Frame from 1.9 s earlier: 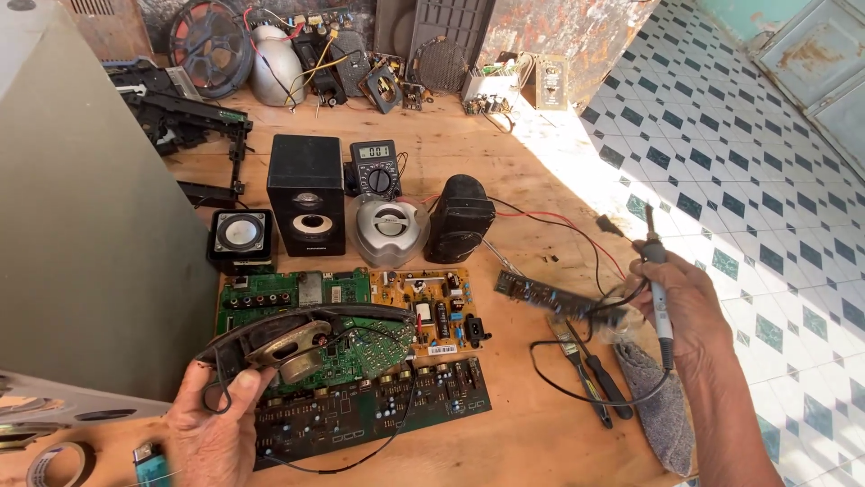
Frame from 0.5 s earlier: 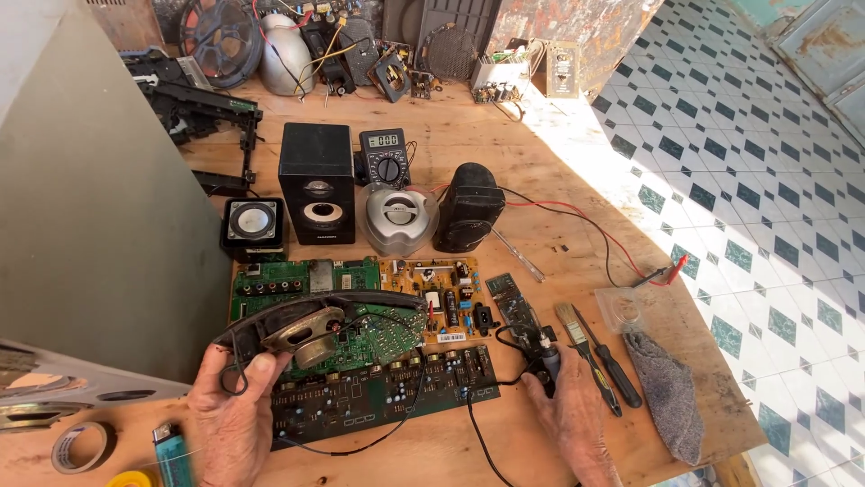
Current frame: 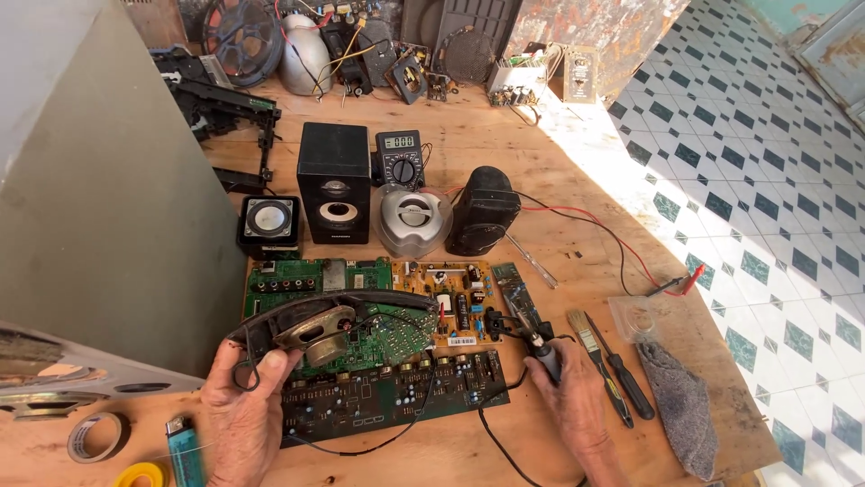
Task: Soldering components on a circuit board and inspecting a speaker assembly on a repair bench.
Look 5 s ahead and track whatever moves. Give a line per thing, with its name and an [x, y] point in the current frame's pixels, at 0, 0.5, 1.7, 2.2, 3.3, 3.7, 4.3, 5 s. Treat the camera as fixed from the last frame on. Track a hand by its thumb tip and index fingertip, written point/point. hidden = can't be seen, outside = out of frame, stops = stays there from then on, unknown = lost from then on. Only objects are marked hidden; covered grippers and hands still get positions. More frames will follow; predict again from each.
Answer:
black speaker assembly with metal driver: [328, 325] [327, 328] [321, 327] [320, 325] [319, 325] [324, 321] [346, 315] [401, 298]
grey soldering iron: [543, 354] [565, 358] [689, 313] [656, 319] [651, 332] stops
narrow dark green circuit board: [519, 306] [519, 338] stops
left hand: [275, 355]/[267, 335] [275, 354]/[265, 344] [267, 354]/[242, 371] [266, 353]/[240, 374] [268, 350]/[233, 375] [270, 348]/[258, 327] [270, 332]/[281, 311] [300, 362]/[299, 331]
right hand: [531, 364]/[551, 349] [549, 363]/[555, 348] [677, 320]/[689, 301] [655, 323]/[657, 311] [608, 350]/[614, 349] [601, 354]/[614, 350] [388, 349]/[395, 290] [458, 298]/[458, 281]

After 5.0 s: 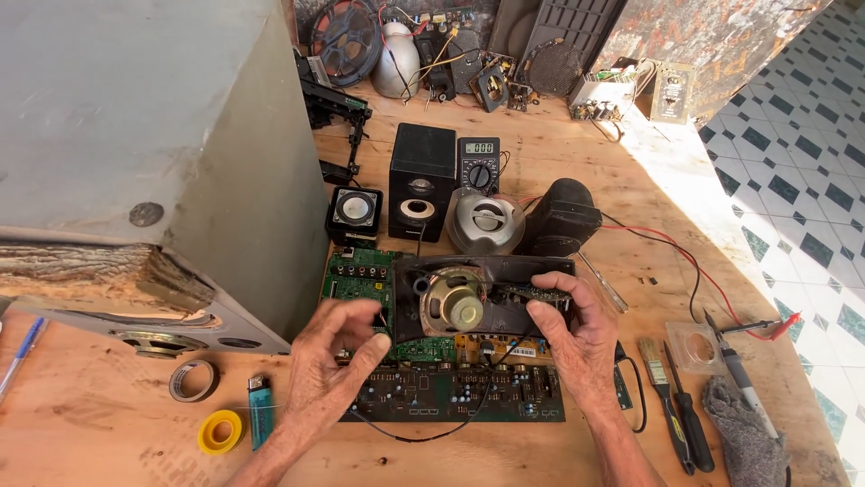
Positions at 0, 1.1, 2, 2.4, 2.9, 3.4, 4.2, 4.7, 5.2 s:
black speaker assembly with metal driver: [480, 295] [417, 266] [431, 284] [446, 296] [458, 317] [468, 328] [471, 331] [438, 298] [463, 318]
left hand: [383, 341]/[382, 312] [353, 275]/[349, 253] [376, 286]/[376, 261] [396, 292]/[398, 272] [411, 301]/[411, 278] [432, 331]/[428, 278] [408, 299]/[399, 265] [383, 288]/[377, 271] [373, 273]/[388, 296]
right hand: [536, 303]/[536, 286] [495, 341]/[483, 333] [710, 172]/[711, 181] [527, 118]/[511, 133] [375, 235]/[386, 243] [384, 248]/[427, 218] [405, 254]/[373, 249] [462, 313]/[467, 257] [509, 300]/[508, 290]

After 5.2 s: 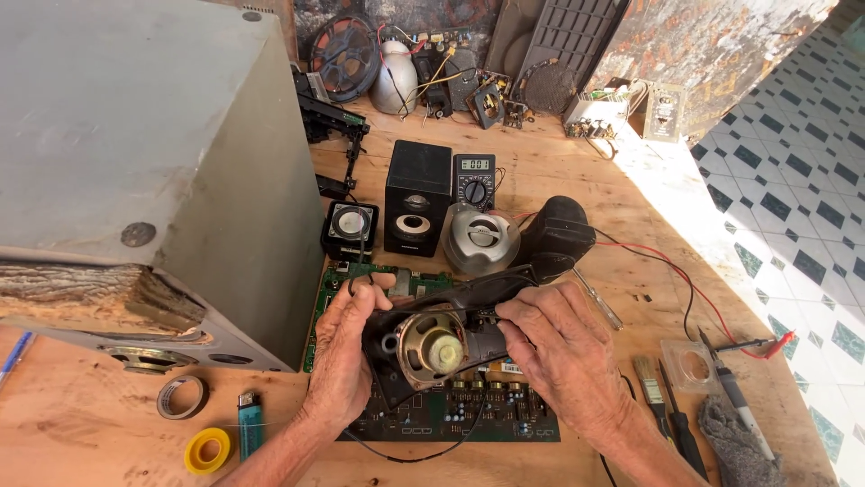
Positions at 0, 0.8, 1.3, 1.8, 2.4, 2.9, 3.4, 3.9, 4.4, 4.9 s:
black speaker assembly with metal driver: [457, 335] [453, 300] [426, 298] [424, 293] [425, 292] [436, 299] [457, 297] [453, 267] [445, 248] [433, 263]
black-handled paintbrush: [655, 403] [655, 403] [655, 403] [668, 413] [737, 405] [592, 289] [540, 279] [631, 274] [578, 276] [704, 322]
left hand: [366, 289]/[381, 312] [389, 298]/[382, 266] [365, 295]/[352, 269] [364, 293]/[349, 267] [368, 294]/[353, 266] [390, 302]/[374, 270] [416, 295]/[398, 260] [399, 267]/[380, 238] [402, 252]/[378, 227] [371, 278]/[343, 245]
right hand: [503, 318]/[502, 308] [497, 292]/[495, 284] [670, 346]/[667, 328] [664, 445]/[680, 437] [738, 444]/[747, 434] [609, 320]/[613, 304] [560, 282]/[542, 273] [672, 293]/[667, 264] [603, 293]/[591, 283] [712, 355]/[727, 332]

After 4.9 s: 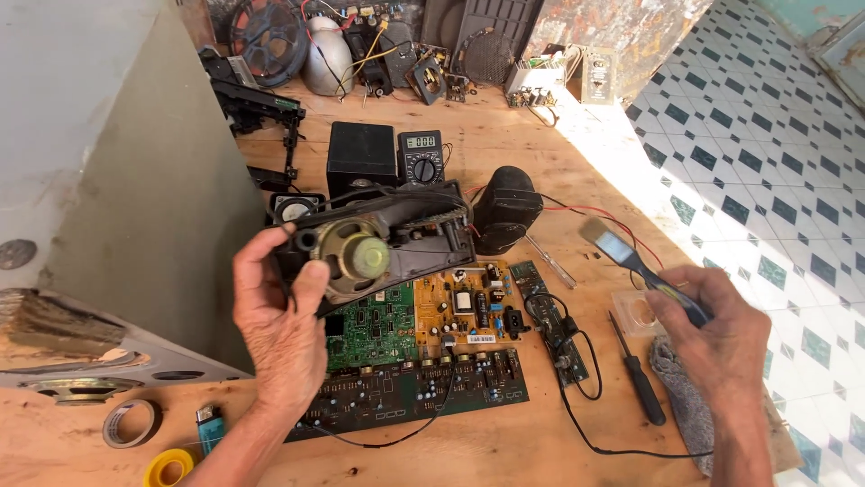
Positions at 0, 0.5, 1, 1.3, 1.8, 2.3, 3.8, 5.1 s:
black speaker assembly with metal driver: [381, 246] [377, 260] [382, 260] [386, 274] [382, 293] [389, 289] [375, 300] [393, 297]
black-handled paintbrush: [642, 271] [610, 350] [600, 373] stops
teal lighter: [211, 430] [211, 430] [211, 430] [211, 430] [211, 430] [211, 430] [211, 430] [192, 454]
left hand: [317, 269]/[282, 238] [308, 282]/[276, 251] [305, 277]/[275, 246] [320, 284]/[295, 255] [314, 296]/[295, 265] [321, 281]/[309, 250] [317, 309]/[300, 281] [333, 294]/[319, 261]
right hand: [653, 300]/[664, 278] [615, 378]/[627, 366] [694, 359]/[701, 353] [700, 339]/[699, 330] [440, 315]/[448, 242] [436, 292]/[437, 242] [618, 353]/[626, 342] [246, 479]/[233, 463]

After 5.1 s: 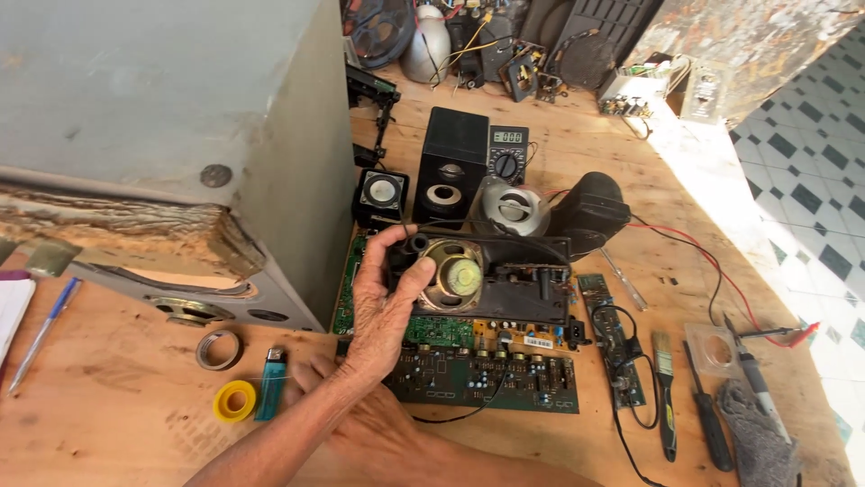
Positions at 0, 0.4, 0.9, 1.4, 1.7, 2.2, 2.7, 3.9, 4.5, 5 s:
black speaker assembly with metal driver: [480, 276] [487, 273] [504, 283] [509, 279] [522, 275] [506, 274] [480, 256] [501, 277] [491, 265] [521, 249]
black-handled paintbrush: [665, 392] [665, 392] [665, 392] [665, 392] [665, 392] [665, 392] [665, 392] [611, 265] [571, 284] [540, 298]
left hand: [426, 262]/[414, 231] [434, 262]/[420, 233] [453, 273]/[439, 239] [460, 263]/[446, 230] [473, 263]/[461, 232] [455, 265]/[438, 234] [429, 246]/[409, 214] [462, 276]/[441, 244] [457, 266]/[431, 239] [474, 249]/[447, 231]
right hand: [315, 417]/[306, 400] [460, 404]/[456, 387] [606, 330]/[613, 285] [579, 301]/[565, 265] [594, 318]/[593, 232] [587, 299]/[580, 235] [667, 409]/[677, 420] [652, 278]/[646, 277] [705, 268]/[680, 258] [566, 316]/[558, 308]

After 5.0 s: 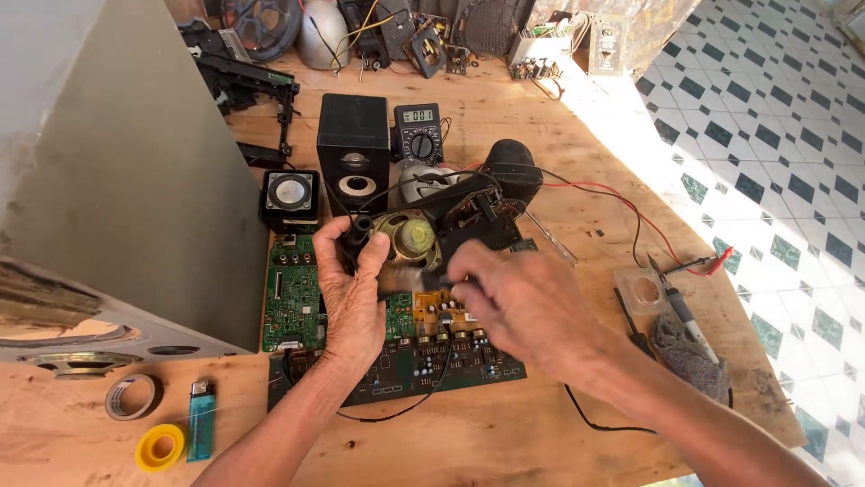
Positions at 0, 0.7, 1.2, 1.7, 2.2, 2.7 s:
black speaker assembly with metal driver: [430, 230] [410, 243] [398, 251] [413, 256] [467, 237] [630, 174]
black-handled paintbrush: [439, 279] [717, 254] [721, 371] [720, 364] [717, 351] [717, 351]
left hand: [379, 238]/[352, 224] [363, 260]/[325, 230] [336, 261]/[303, 230] [366, 271]/[337, 233] [431, 247]/[404, 206] [527, 218]/[488, 127]
right hand: [477, 290]/[468, 284] [734, 273]/[735, 268] [734, 369]/[729, 362] [607, 284]/[613, 246] [524, 250]/[530, 212] [679, 201]/[695, 184]

